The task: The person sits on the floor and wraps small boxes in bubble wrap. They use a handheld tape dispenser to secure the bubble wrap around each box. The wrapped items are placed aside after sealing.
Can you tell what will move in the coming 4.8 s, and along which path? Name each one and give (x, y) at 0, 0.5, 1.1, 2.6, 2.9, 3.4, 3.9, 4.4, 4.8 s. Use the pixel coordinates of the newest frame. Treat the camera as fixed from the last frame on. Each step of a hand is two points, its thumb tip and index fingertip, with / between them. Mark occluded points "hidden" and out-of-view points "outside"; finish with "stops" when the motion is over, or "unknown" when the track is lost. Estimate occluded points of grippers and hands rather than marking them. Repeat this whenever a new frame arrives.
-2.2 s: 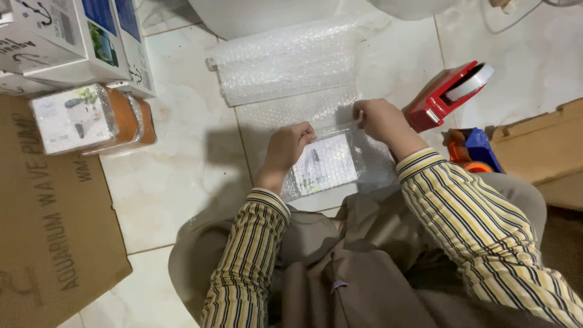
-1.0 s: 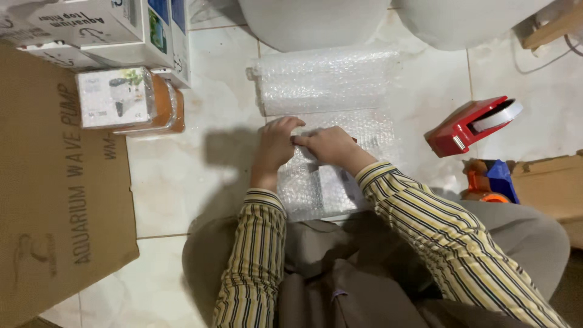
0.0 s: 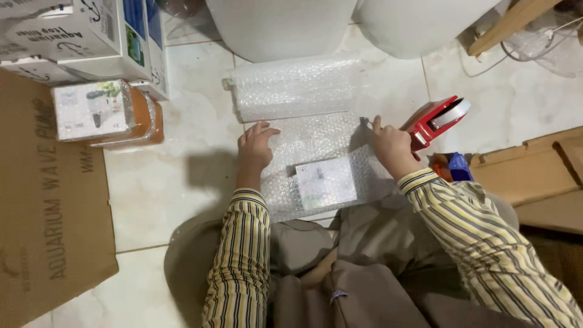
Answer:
small white product box: (325, 182) (317, 183) (318, 176) (322, 178) (315, 181) (317, 203) (317, 204) (317, 164) (319, 172)
cut sheet of bubble wrap: (321, 170) (320, 186) (319, 187) (321, 171) (323, 174) (329, 194) (335, 196) (318, 165) (320, 175)
left hand: (270, 149)/(279, 135) (337, 248)/(336, 240) (339, 257)/(338, 251) (313, 154)/(311, 157) (307, 157)/(309, 152) (303, 148)/(302, 145) (318, 175)/(317, 170) (319, 152)/(313, 155) (319, 172)/(316, 174)
right hand: (382, 137)/(378, 121) (328, 209)/(308, 159) (329, 194)/(300, 161) (331, 148)/(331, 140) (308, 175)/(312, 155) (305, 200)/(309, 181) (306, 200)/(311, 182) (312, 178)/(309, 169) (320, 177)/(321, 177)

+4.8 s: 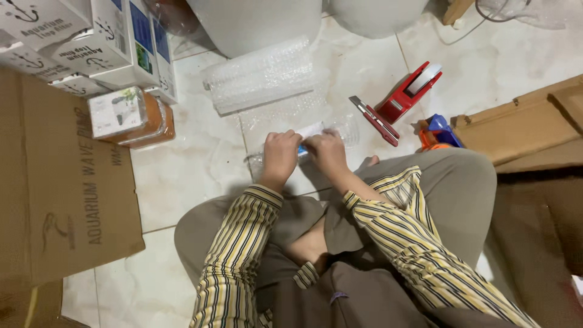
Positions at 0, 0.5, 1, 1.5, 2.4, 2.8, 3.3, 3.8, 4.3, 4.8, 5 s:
small white product box: (302, 143) (296, 146) (298, 147) (303, 139) (304, 141) (309, 141) (304, 145) (296, 147) (300, 142) (280, 134) (282, 135)
cut sheet of bubble wrap: (302, 145) (299, 149) (299, 149) (301, 145) (305, 144) (312, 145) (306, 148) (299, 149) (301, 144) (283, 139) (284, 140)
left hand: (300, 142)/(299, 145) (254, 150)/(265, 155) (297, 147)/(296, 133) (297, 147)/(303, 140) (296, 154)/(306, 143) (294, 156)/(307, 145) (292, 159)/(304, 148) (292, 158)/(301, 155) (280, 144)/(275, 147) (259, 149)/(241, 145) (279, 143)/(259, 132)
right hand: (303, 147)/(304, 147) (306, 140)/(309, 142) (306, 139)/(307, 141) (344, 131)/(339, 124) (331, 122)/(331, 117) (402, 101)/(402, 103) (373, 116)/(375, 117) (292, 137)/(302, 143) (295, 160)/(292, 140) (292, 135)/(301, 103) (297, 128)/(296, 107)

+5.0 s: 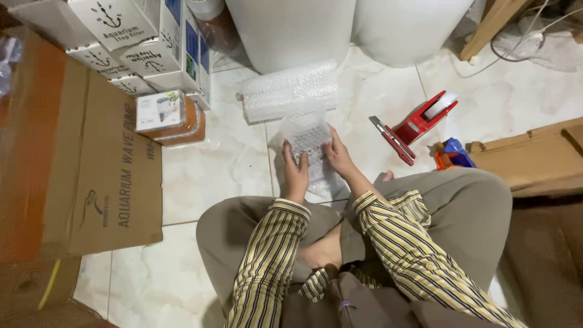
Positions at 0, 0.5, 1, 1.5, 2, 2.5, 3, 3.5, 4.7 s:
small white product box: (308, 146) (312, 158) (313, 159) (315, 160) (319, 167) (323, 169) (324, 164) (321, 165) (315, 168)
cut sheet of bubble wrap: (310, 150) (312, 158) (313, 159) (315, 160) (319, 167) (324, 170) (325, 167) (322, 167) (316, 170)
left hand: (305, 153)/(287, 141) (309, 150)/(304, 155) (309, 148)/(309, 154) (312, 156)/(310, 136) (315, 159)/(314, 149) (326, 175)/(323, 148) (330, 178)/(325, 161) (331, 178)/(327, 165) (322, 179)/(317, 170)
right hand: (324, 140)/(324, 122) (318, 149)/(318, 141) (321, 144)/(320, 143) (319, 146)/(317, 143) (321, 155)/(321, 143) (324, 160)/(325, 154) (390, 115)/(399, 110) (408, 129)/(405, 132) (322, 171)/(337, 175)

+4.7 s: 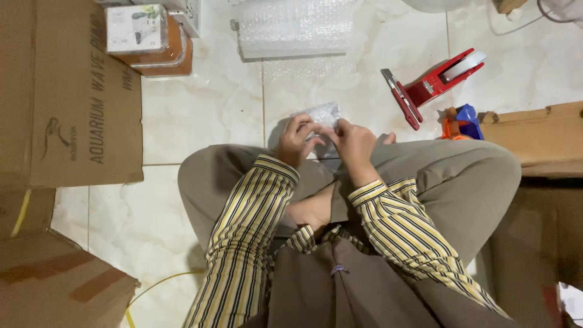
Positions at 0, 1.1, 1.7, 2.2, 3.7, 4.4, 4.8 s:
small white product box: (319, 125) (325, 125) (321, 121) (316, 111) (320, 126) stops
cut sheet of bubble wrap: (319, 127) (330, 124) (322, 118) (316, 108) (320, 121) (316, 128) (319, 126)
left hand: (324, 138)/(320, 127) (330, 147)/(305, 95) (326, 139)/(291, 96) (320, 125)/(286, 103) (320, 122)/(315, 112) (310, 115)/(308, 120) (324, 136)/(322, 111)
right hand: (325, 129)/(342, 136) (345, 134)/(346, 99) (354, 137)/(337, 98) (339, 132)/(349, 103) (321, 119)/(321, 106) (314, 136)/(318, 114) (322, 128)/(325, 122)

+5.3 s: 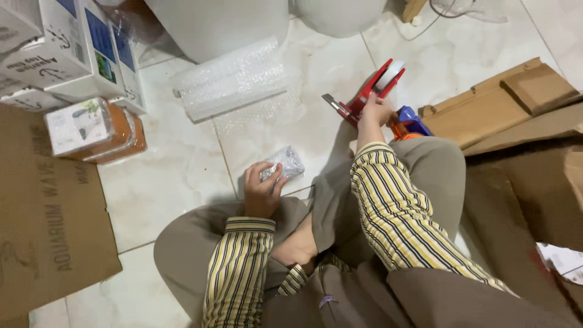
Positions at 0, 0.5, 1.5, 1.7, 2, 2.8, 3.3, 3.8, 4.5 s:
small white product box: (281, 166) (278, 164) (272, 169) (271, 170) (283, 163) (279, 165) (271, 166) (236, 169) (231, 161)
cut sheet of bubble wrap: (281, 166) (278, 164) (272, 169) (271, 170) (283, 163) (279, 165) (271, 166) (237, 170) (231, 163)
blue and orange handheld tape dispenser: (408, 125) (408, 125) (408, 125) (408, 125) (407, 126) (319, 149) (297, 164) (279, 170) (282, 167)
left hand: (287, 178)/(281, 167) (285, 174)/(279, 165) (280, 174)/(264, 161) (275, 172)/(254, 158) (290, 172)/(270, 147) (287, 179)/(274, 142) (294, 184)/(280, 137) (233, 181)/(231, 143) (231, 176)/(231, 140)
right hand: (368, 94)/(369, 99) (331, 108)/(331, 110) (288, 175)/(297, 165) (370, 127)/(376, 115) (423, 134)/(430, 126) (328, 165)/(307, 127) (308, 182)/(281, 153) (287, 188)/(264, 164) (291, 183)/(268, 155)

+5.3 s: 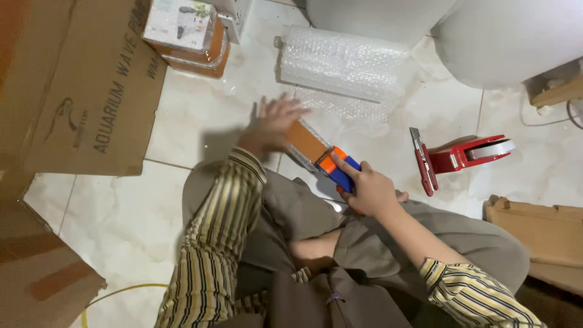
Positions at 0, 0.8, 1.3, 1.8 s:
small white product box: (301, 143) (312, 139) (311, 138) (294, 119)
cut sheet of bubble wrap: (300, 145) (311, 140) (311, 140) (294, 121)
blue and orange handheld tape dispenser: (342, 171) (362, 187) (350, 188) (527, 183)
left hand: (293, 156)/(311, 118) (306, 149)/(321, 116) (306, 145)/(310, 111) (291, 138)/(279, 95)
right hand: (344, 195)/(336, 159) (362, 206)/(351, 169) (347, 199)/(336, 167) (522, 193)/(556, 160)

